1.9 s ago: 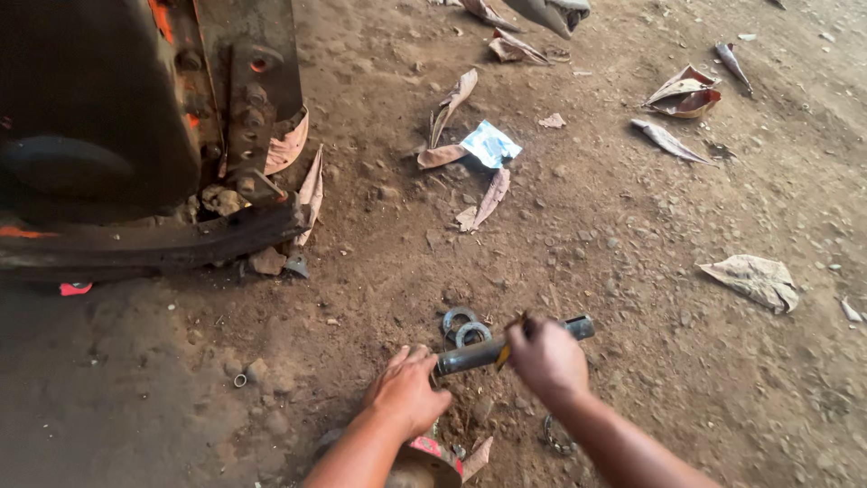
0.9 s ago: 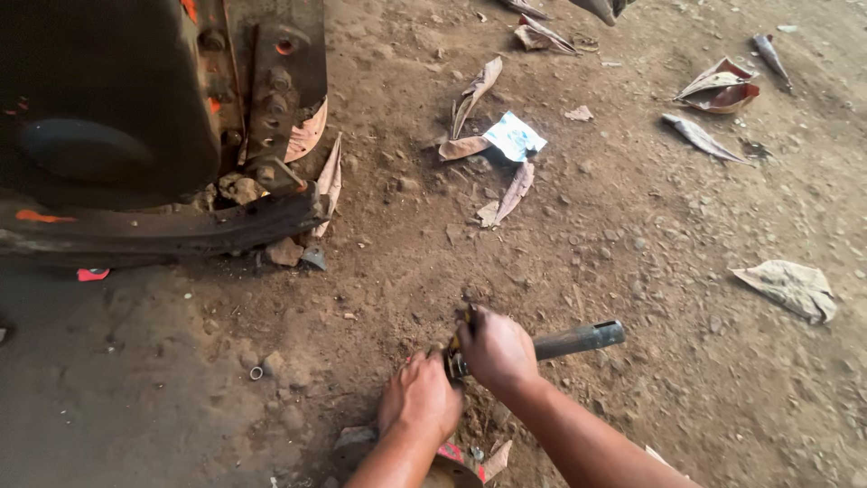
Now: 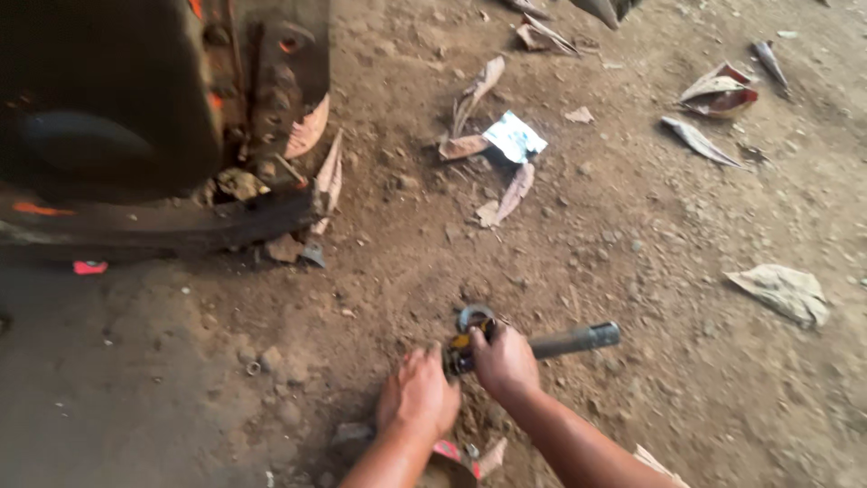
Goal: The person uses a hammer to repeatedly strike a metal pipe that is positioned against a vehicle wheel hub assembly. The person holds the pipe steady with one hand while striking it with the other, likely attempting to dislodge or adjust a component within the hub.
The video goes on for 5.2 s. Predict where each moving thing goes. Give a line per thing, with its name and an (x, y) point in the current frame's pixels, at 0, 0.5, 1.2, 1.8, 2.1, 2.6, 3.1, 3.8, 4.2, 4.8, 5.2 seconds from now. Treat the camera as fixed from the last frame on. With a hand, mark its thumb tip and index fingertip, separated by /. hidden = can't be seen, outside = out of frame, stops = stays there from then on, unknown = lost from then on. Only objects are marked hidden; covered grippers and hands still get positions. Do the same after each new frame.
metal shaft with wheel hub assembly: (452, 365) (456, 370) (457, 367) (449, 364) (449, 365) (482, 362) (478, 365) (475, 364) (472, 361) (491, 352) (486, 366)
yellow and black utility knife: (463, 340) (468, 355) (471, 369) (462, 362) (466, 356) (520, 348) (568, 337) (516, 352) (511, 354) (580, 314) (577, 334)
left hand: (450, 381)/(434, 350) (451, 385)/(435, 353) (451, 381)/(434, 357) (444, 377)/(433, 354) (442, 369)/(432, 348) (475, 407)/(464, 353) (470, 409)/(458, 359) (469, 405)/(457, 358) (468, 386)/(454, 350) (480, 371)/(467, 344) (486, 377)/(466, 345)
right hand: (471, 330)/(486, 341) (476, 333)/(486, 348) (476, 351)/(483, 355) (468, 348)/(479, 346) (472, 348)/(487, 357) (541, 340)/(533, 340) (580, 328)/(569, 332) (526, 333)/(530, 343) (519, 335)/(525, 343) (588, 308)/(594, 315) (581, 319)/(577, 324)

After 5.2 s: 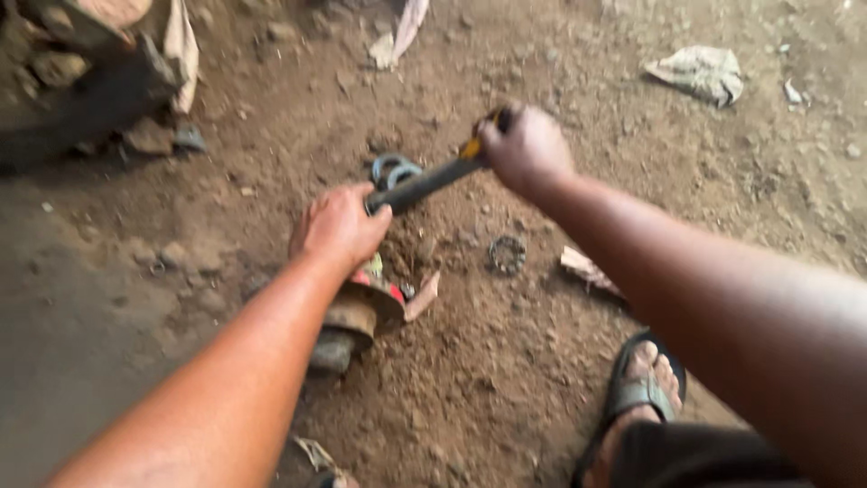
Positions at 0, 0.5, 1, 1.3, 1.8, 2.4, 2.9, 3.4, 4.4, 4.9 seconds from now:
yellow and black utility knife: (475, 146) (439, 168) (445, 143) (417, 167) (444, 139) (418, 166) (460, 138) (464, 144) (437, 183) (470, 145)
left hand: (387, 210)/(367, 185) (388, 211)/(368, 183) (396, 214)/(368, 181) (393, 222)/(366, 184) (389, 222)/(369, 179) (381, 223)/(360, 184) (387, 230)/(366, 192) (386, 227)/(365, 195) (378, 216)/(357, 190) (382, 232)/(361, 204)
right hand: (476, 127)/(477, 136) (450, 159)/(457, 162) (454, 130)/(453, 136) (429, 151)/(439, 159) (447, 124)/(447, 138) (427, 151)/(441, 170) (474, 125)/(475, 137) (475, 140)/(466, 136) (439, 164)/(444, 176) (479, 137)/(485, 154)

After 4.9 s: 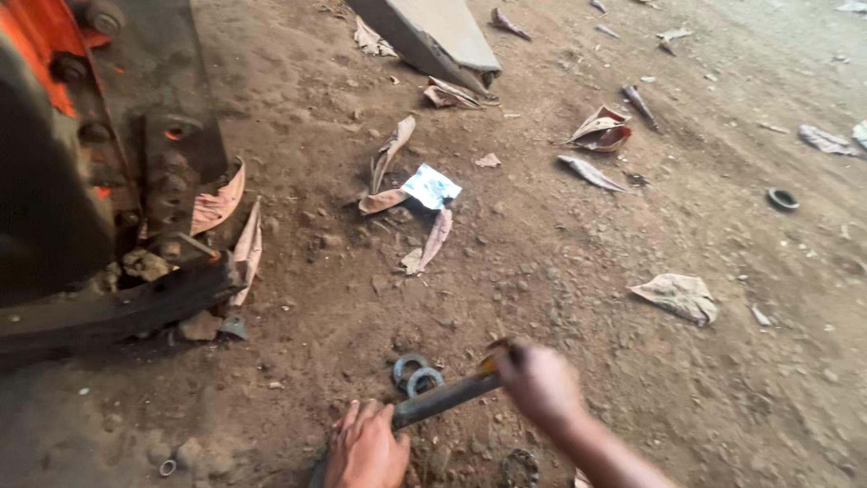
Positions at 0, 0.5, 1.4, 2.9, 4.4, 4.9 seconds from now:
yellow and black utility knife: (490, 362) (514, 373) (509, 386) (464, 377) (531, 372) (530, 362)
right hand: (499, 357)/(503, 369) (525, 366)/(527, 364) (519, 382)/(515, 381) (467, 357)/(480, 365) (538, 383)/(532, 372) (553, 367)/(549, 357)

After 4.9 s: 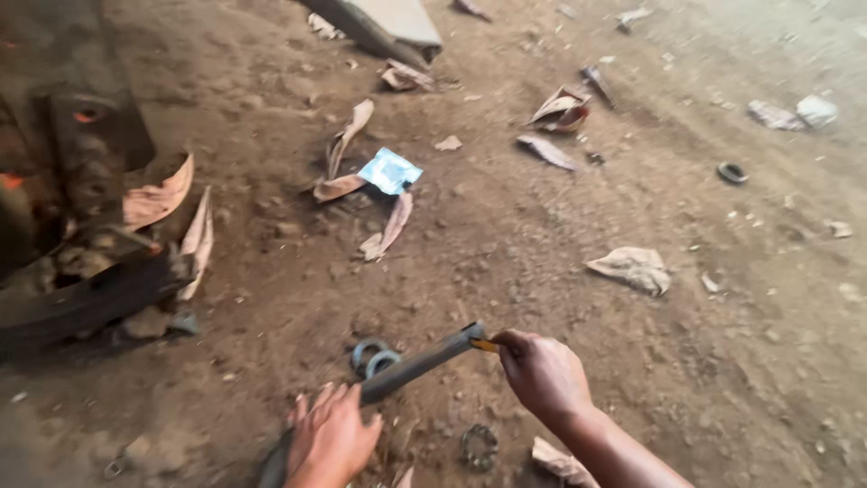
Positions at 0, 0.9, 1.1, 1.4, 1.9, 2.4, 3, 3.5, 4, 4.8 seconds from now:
yellow and black utility knife: (489, 346) (503, 326) (474, 358) (449, 367) (434, 372) (453, 367) (426, 369) (431, 378) (403, 376) (382, 397)
left hand: (380, 418)/(353, 382) (382, 422)/(357, 386) (380, 424)/(353, 389) (385, 425)/(359, 386) (376, 440)/(361, 391) (377, 436)/(360, 390) (382, 436)/(363, 388) (372, 434)/(353, 394) (369, 418)/(351, 389) (367, 420)/(353, 391)
right hand: (511, 349)/(507, 340) (513, 332)/(513, 324) (491, 354)/(488, 342) (464, 364)/(467, 359) (441, 368)/(442, 368) (471, 371)/(471, 367) (429, 371)/(433, 372) (460, 370)/(458, 365) (410, 396)/(403, 360) (394, 421)/(383, 389)

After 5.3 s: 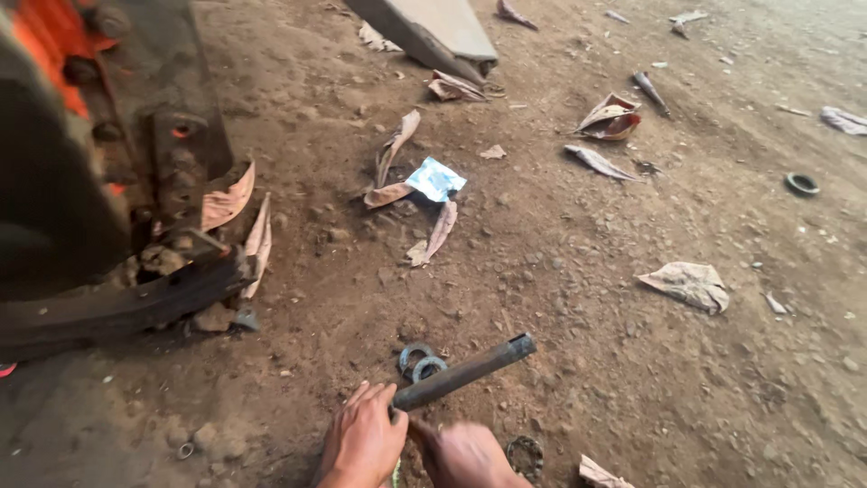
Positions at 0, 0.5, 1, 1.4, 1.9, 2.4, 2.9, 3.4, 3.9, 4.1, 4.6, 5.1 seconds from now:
metal shaft with wheel hub assembly: (409, 397) (411, 390) (437, 386) (431, 388) (432, 428) (409, 417) (394, 376) (392, 366) (420, 406) (433, 404) (431, 399) (400, 441)
yellow and black utility knife: (417, 430) (558, 416) (541, 373) (526, 335) (520, 359) (494, 319) (544, 373) (544, 362) (544, 349) (535, 357) (537, 400) (557, 324)
left hand: (402, 409)/(388, 385) (502, 424)/(482, 360) (444, 416)/(411, 371) (442, 424)/(400, 368) (462, 436)/(422, 417) (433, 445)/(384, 381) (418, 409)/(371, 371) (398, 396)/(376, 378) (427, 451)/(397, 404) (442, 443)/(408, 410) (440, 441)/(403, 365) (339, 446)/(349, 417)
right hand: (431, 449)/(423, 427) (562, 430)/(561, 398) (526, 326)/(518, 344) (514, 338)/(516, 354) (472, 351)/(499, 375) (459, 315)/(479, 334) (523, 369)/(535, 386) (557, 410)/(561, 410) (538, 353)/(540, 332) (534, 369)/(534, 348) (532, 400)/(538, 391) (557, 334)/(555, 330)

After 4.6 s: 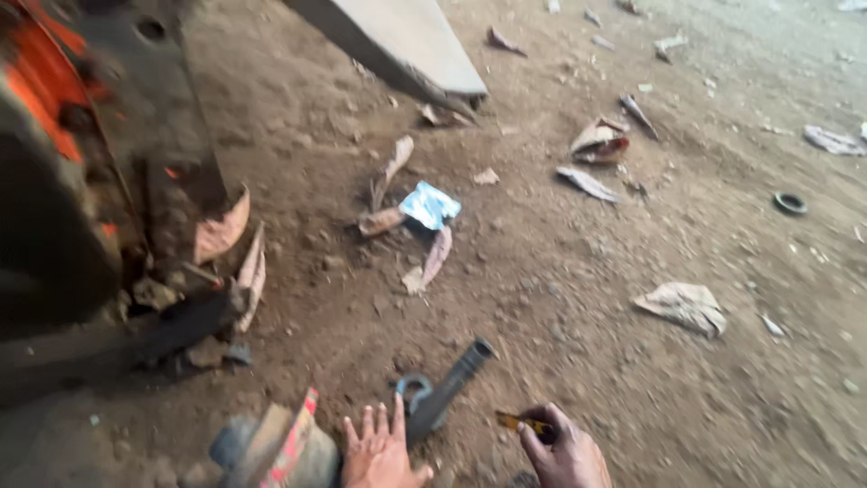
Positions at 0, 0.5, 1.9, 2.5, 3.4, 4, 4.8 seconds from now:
metal shaft with wheel hub assembly: (419, 424) (387, 469) outside (403, 471) (417, 472) (393, 476) (392, 438)
yellow and black utility knife: (526, 424) (543, 348) (453, 407) (390, 433) (396, 419) (431, 395) (444, 407)
left hand: (428, 468)/(391, 390) (324, 475)/(336, 444) (446, 441)/(439, 418) (377, 455)/(366, 443) (386, 442)/(373, 434) (424, 410)/(430, 419) outside/(379, 427)
right hand: (521, 425)/(526, 414) (542, 359)/(541, 355) (458, 414)/(453, 408) (511, 392)/(506, 375) (533, 345)/(530, 337) (437, 374)/(441, 377) (445, 406)/(451, 393)

